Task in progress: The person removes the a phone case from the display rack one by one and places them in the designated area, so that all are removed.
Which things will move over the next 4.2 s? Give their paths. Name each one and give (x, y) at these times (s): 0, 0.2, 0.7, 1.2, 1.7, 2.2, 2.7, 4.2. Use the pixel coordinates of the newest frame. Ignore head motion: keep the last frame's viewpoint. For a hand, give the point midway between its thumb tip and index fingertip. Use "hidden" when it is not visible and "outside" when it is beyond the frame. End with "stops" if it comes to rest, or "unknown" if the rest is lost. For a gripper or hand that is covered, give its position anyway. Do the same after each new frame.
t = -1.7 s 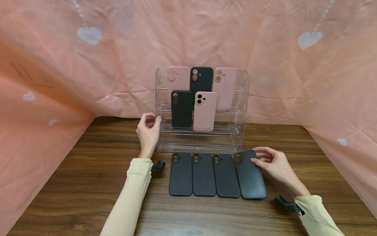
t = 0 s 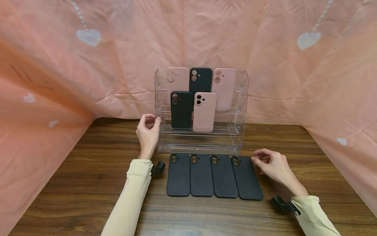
right hand: (255, 156) (257, 152) (261, 144) (258, 132) (252, 123) (243, 115) (235, 108) (220, 104)

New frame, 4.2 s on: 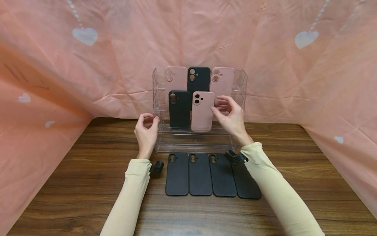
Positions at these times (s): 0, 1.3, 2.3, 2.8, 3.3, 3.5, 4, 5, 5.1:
pink phone case: (203, 111) (209, 107) (229, 132) (240, 141) (253, 151) (260, 155) (269, 164) (270, 175) (270, 175)
right hand: (218, 103) (225, 98) (243, 118) (253, 127) (265, 136) (271, 139) (278, 148) (276, 159) (276, 160)

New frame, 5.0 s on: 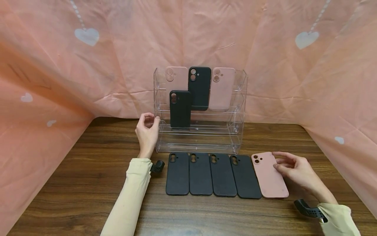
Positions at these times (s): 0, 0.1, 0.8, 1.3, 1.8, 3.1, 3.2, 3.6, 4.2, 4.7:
pink phone case: (270, 174) (269, 175) (268, 177) (264, 183) stops
right hand: (277, 159) (276, 160) (274, 161) (276, 151) (272, 137) (238, 113) (234, 112) (223, 108) (208, 102) (197, 98)

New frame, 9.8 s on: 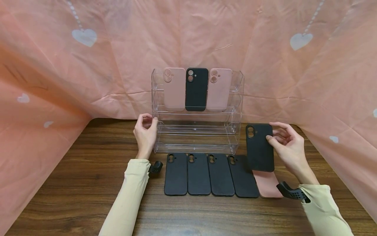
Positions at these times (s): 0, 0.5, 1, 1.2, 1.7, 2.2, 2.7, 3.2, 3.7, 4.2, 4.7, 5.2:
black phone case: (260, 147) (273, 154) (284, 160) (287, 163) (292, 169) (289, 173) (289, 175) stops
right hand: (271, 130) (283, 136) (292, 140) (294, 143) (296, 148) (288, 152) (290, 157) (291, 159) (290, 151) (276, 133) (265, 119) (256, 107)

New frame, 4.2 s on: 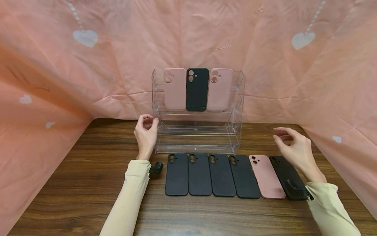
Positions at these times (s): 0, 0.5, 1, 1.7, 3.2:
left hand: (158, 119) (158, 119) (158, 118) (159, 118) (170, 84)
right hand: (277, 133) (266, 119) (257, 107) (247, 101) (245, 116)

